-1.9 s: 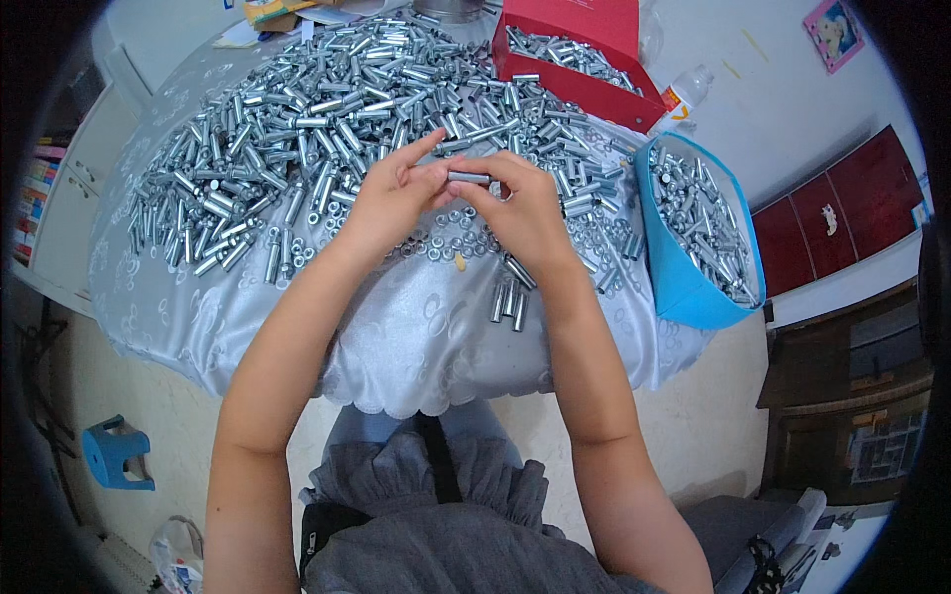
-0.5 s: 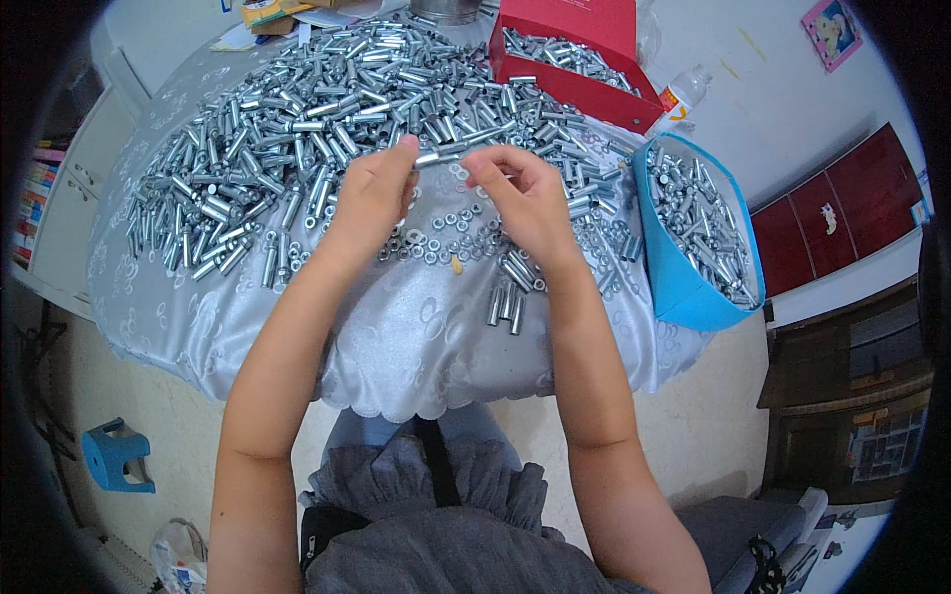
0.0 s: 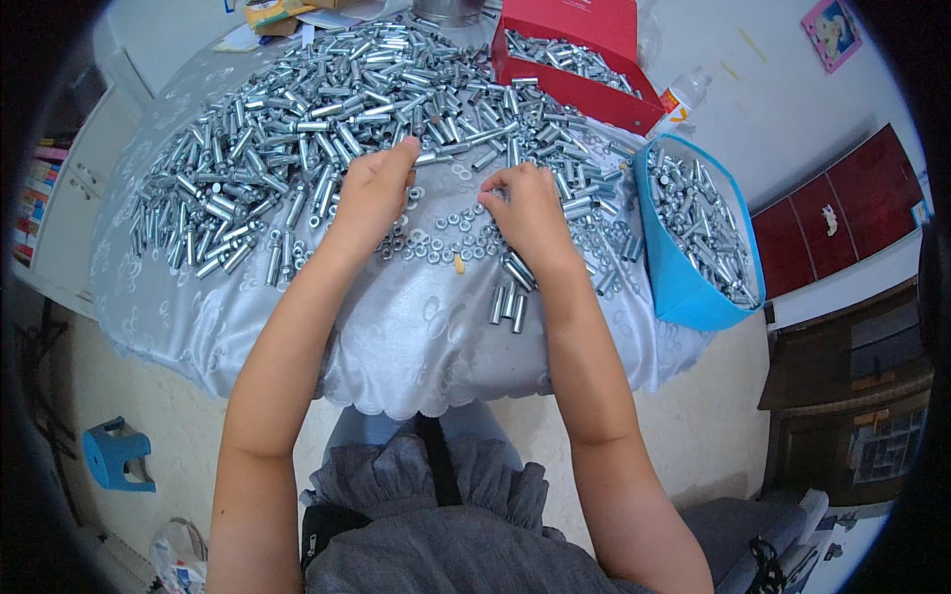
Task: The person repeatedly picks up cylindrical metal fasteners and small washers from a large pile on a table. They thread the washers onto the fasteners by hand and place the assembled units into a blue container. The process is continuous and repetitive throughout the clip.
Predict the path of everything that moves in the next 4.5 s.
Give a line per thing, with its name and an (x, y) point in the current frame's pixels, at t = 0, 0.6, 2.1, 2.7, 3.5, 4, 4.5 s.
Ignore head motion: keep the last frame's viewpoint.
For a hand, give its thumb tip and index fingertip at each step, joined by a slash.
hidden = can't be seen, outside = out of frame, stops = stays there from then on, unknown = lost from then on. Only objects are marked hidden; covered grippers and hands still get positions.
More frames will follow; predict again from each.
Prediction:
silver sleeve anchor fastener: (423, 159) (432, 168) (442, 176) (445, 181) (439, 173) (437, 168) (442, 175)
small silver washer: hidden hidden (467, 178) (467, 181) (454, 171) (451, 166) hidden
left hand: (413, 140)/(407, 188) (424, 148)/(412, 195) (431, 157)/(419, 196) (440, 158)/(420, 195) stops
right hand: (488, 200)/(492, 187) (497, 195)/(507, 183) (473, 183)/(473, 169) (475, 182)/(470, 175) (470, 181)/(471, 177) (473, 213)/(478, 203) (472, 172)/(473, 170)

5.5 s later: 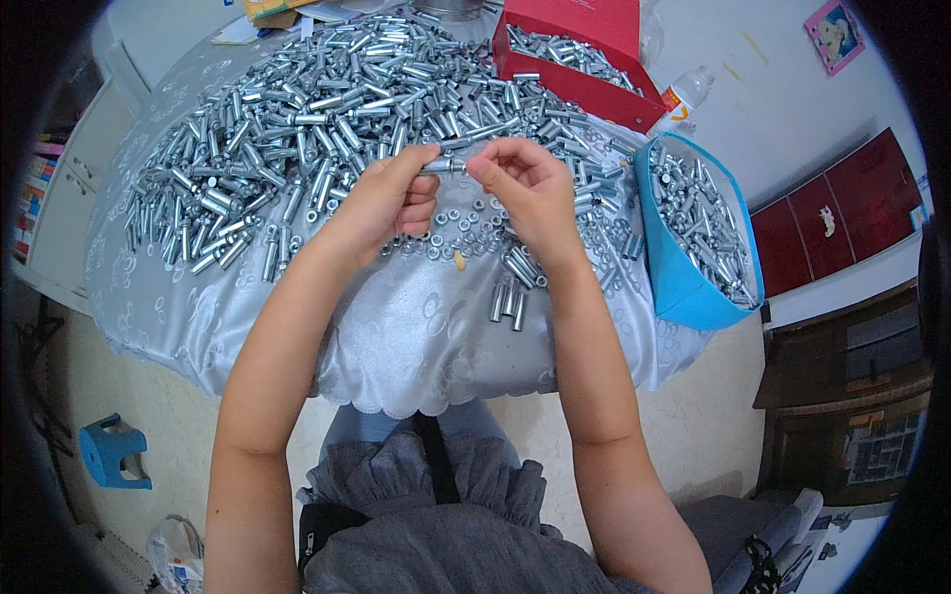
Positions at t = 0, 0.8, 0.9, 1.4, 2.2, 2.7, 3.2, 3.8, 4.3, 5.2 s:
small silver hex nut: hidden hidden hidden hidden (465, 156) (460, 165) (463, 168) (461, 168) (464, 173) (465, 177)
right hand: (473, 164)/(473, 158) (480, 172)/(482, 165) (481, 193)/(485, 183) (487, 213)/(480, 199) (473, 173)/(470, 152) (466, 176)/(462, 155) (471, 187)/(477, 151) (471, 188)/(481, 172) (471, 191)/(474, 171) (464, 192)/(475, 171)

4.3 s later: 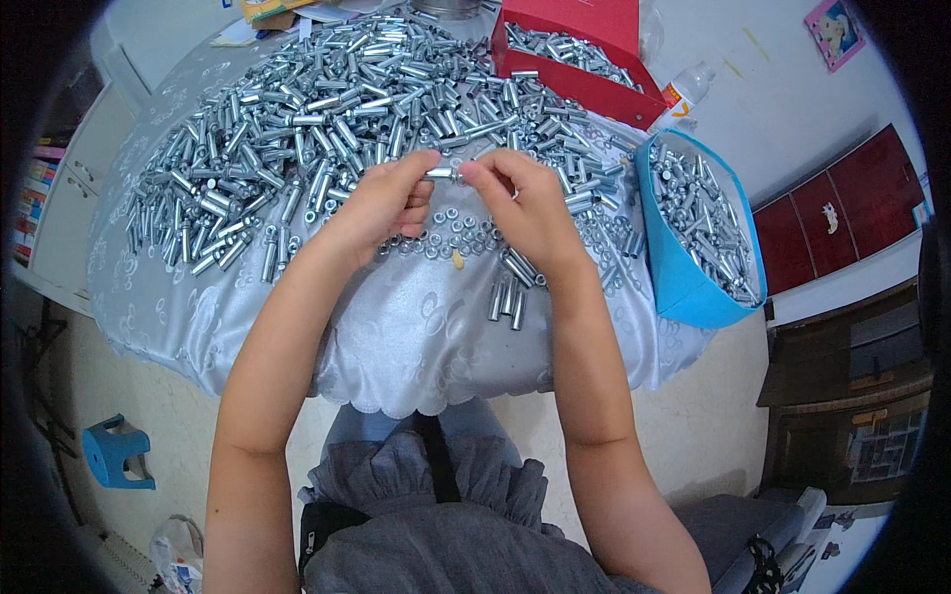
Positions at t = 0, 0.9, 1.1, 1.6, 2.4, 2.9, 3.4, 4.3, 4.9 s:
silver sleeve anchor fastener: (440, 172) (442, 174) (443, 175) (445, 176) (463, 181) (468, 180) (471, 237) hidden hidden
left hand: (436, 150)/(410, 186) (438, 152)/(413, 188) (439, 156)/(415, 189) (444, 151)/(420, 194) (464, 192)/(449, 185) (457, 193)/(457, 167) (473, 260)/(479, 238) (412, 137)/(360, 85) (447, 187)/(450, 148)
right hand: (466, 190)/(470, 170) (459, 191)/(471, 171) (460, 192)/(474, 170) (461, 182)/(475, 183) (477, 158)/(493, 196) (480, 160)/(501, 200) (529, 130)/(534, 163) (542, 132)/(547, 155) (536, 159)/(532, 147)

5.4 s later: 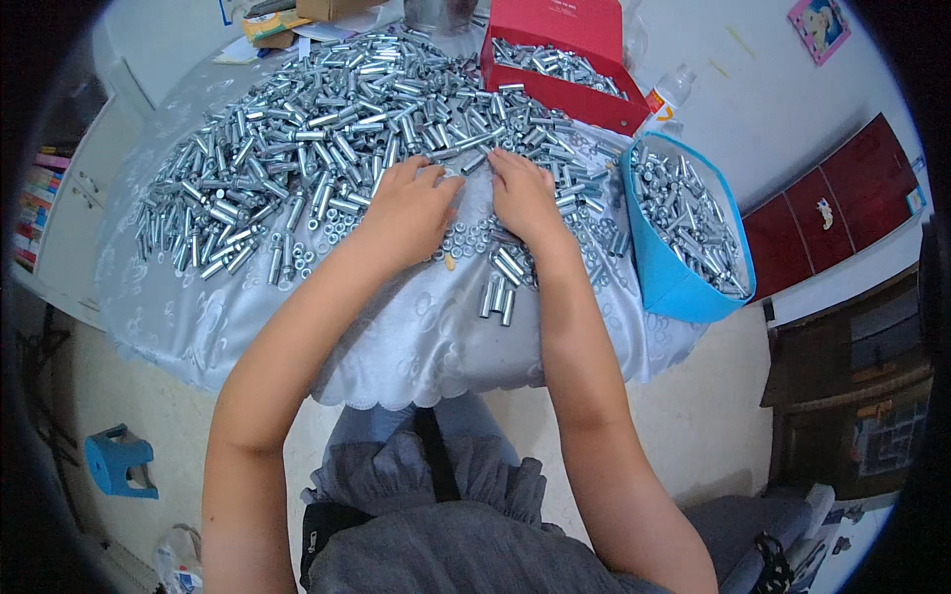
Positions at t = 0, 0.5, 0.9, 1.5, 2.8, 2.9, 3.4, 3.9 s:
cylindrical silver fastener sleeve: hidden hidden hidden (455, 188) (452, 162) (452, 167) (442, 160) (457, 162)
threaded silver bolt: hidden hidden hidden (489, 172) (505, 148) (497, 151) hidden hidden
left hand: (442, 206)/(460, 179) (462, 193)/(471, 174) (462, 193)/(462, 173) (450, 193)/(450, 178) (464, 166)/(459, 156) (466, 170)/(461, 158) (460, 166)/(456, 157) (452, 158)/(462, 150)
right hand: (500, 177)/(493, 157) (493, 178)/(495, 165) (496, 172)/(497, 169) (485, 180)/(494, 169) (493, 149)/(507, 132) (486, 153)/(494, 134) (472, 158)/(462, 142) (480, 154)/(491, 126)

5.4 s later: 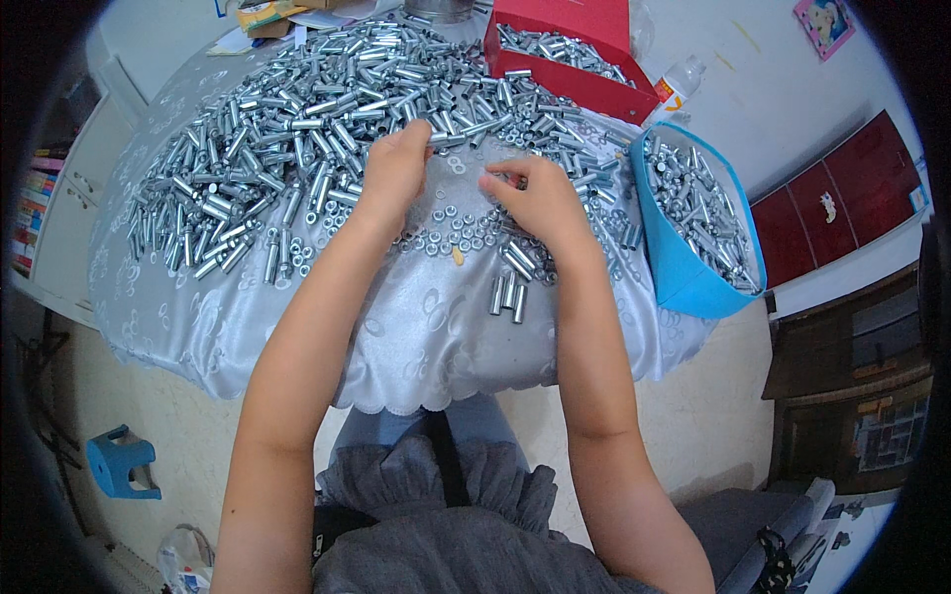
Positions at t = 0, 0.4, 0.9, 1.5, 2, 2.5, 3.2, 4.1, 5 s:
cylindrical silver fastener sleeve: (438, 140) (442, 140) (452, 147) (458, 149) (431, 132) (439, 133) (454, 145) (460, 152) (429, 134)
left hand: (429, 124)/(424, 154) (430, 123)/(428, 153) (439, 129)/(439, 163) (453, 128)/(438, 160) (424, 117)/(421, 150) (427, 116)/(430, 148) (445, 131)/(436, 161) (455, 136)/(442, 164) (423, 119)/(416, 152)
right hand: (485, 181)/(495, 174) (492, 204)/(503, 188) (478, 160)/(480, 149) (487, 147)/(486, 141) (470, 167)/(467, 162) (455, 183)/(458, 175) (477, 152)/(477, 150) (480, 153)/(484, 151) (460, 184)/(469, 155)

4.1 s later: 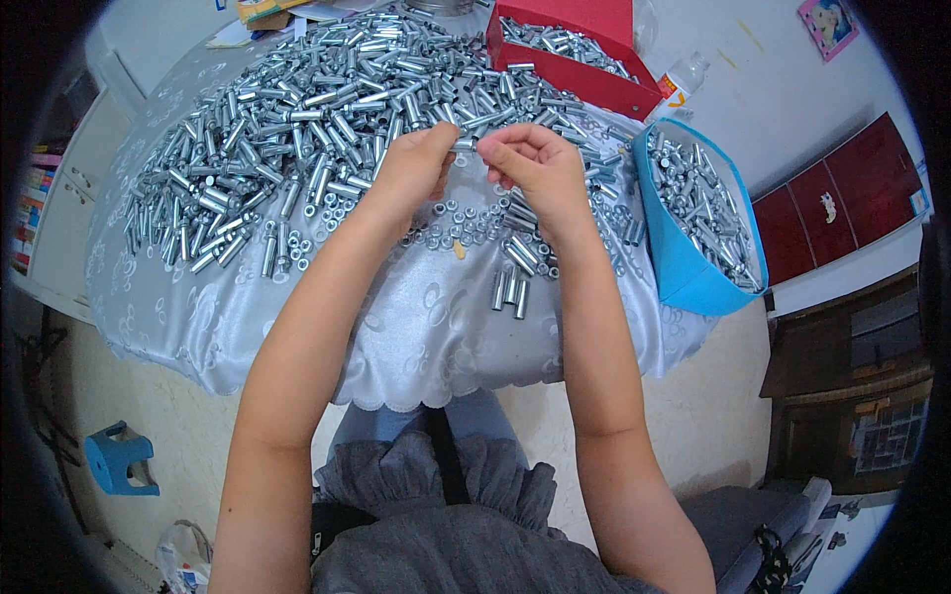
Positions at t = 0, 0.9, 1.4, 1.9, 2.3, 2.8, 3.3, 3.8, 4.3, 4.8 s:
cylindrical silver fastener sleeve: (462, 144) (430, 126) (438, 127) (446, 133) (451, 136) (453, 139) (449, 136) (453, 139) stops
small silver hex nut: hidden hidden (439, 207) (476, 133) (474, 134) (483, 137) stops
left hand: (457, 128)/(443, 157) (424, 111)/(417, 144) (430, 113)/(418, 146) (437, 115)/(425, 148) (442, 120)/(432, 151) (445, 124)/(434, 154) (439, 124)/(438, 153) (444, 125)/(433, 153) (441, 123)/(432, 154) (442, 126)/(449, 156)
right hand: (483, 145)/(487, 143) (462, 177)/(472, 148) (449, 219)/(449, 200) (478, 145)/(487, 132) (475, 150)/(483, 132) (483, 144)/(488, 152) (474, 159)/(482, 131) (475, 159)/(485, 128) (474, 156)/(483, 134) (482, 144)/(485, 153)

